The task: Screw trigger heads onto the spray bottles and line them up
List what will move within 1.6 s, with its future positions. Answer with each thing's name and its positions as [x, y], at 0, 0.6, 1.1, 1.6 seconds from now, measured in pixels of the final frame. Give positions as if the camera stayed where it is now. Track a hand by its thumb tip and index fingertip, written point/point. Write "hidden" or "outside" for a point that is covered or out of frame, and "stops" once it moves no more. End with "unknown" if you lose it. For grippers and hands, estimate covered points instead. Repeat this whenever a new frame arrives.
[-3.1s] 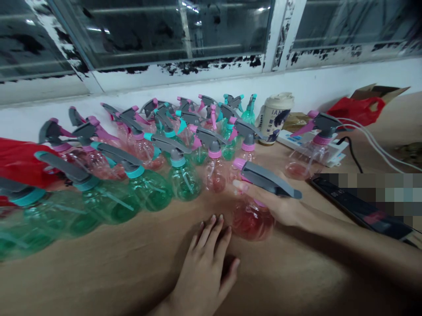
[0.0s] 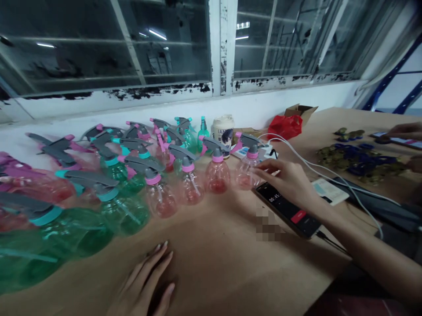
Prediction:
pink spray bottle with grey trigger: [249, 167] [249, 164] [243, 224] [193, 270]
right hand: [256, 171]/[255, 170] [250, 152]/[249, 155] [237, 215]/[237, 199] [175, 288]/[191, 267]

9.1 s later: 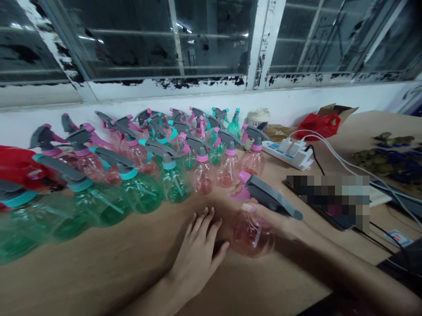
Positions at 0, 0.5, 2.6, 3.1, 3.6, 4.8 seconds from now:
pink spray bottle with grey trigger: hidden [254, 222] [269, 159] stops

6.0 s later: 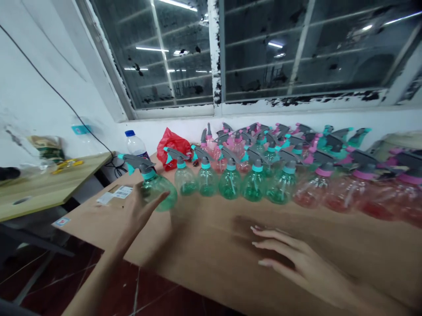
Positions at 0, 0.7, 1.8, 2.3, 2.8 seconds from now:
green spray bottle with grey trigger: [194, 185] [372, 232] outside outside outside
right hand: [264, 262]/[253, 247] [349, 227]/[343, 188] [406, 212]/[418, 215] [414, 216]/outside [405, 210]/[407, 213]

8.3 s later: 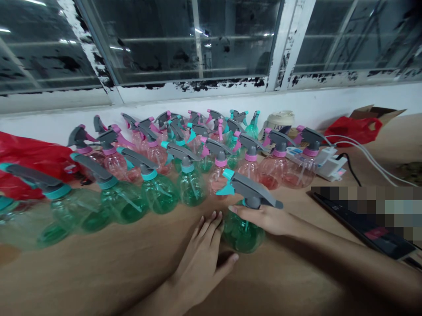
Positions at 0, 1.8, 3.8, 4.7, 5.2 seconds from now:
right hand: [231, 207]/[222, 200] [226, 206]/[219, 195] [229, 205]/[227, 207] [234, 208]/[237, 208] [231, 214]/[220, 204]

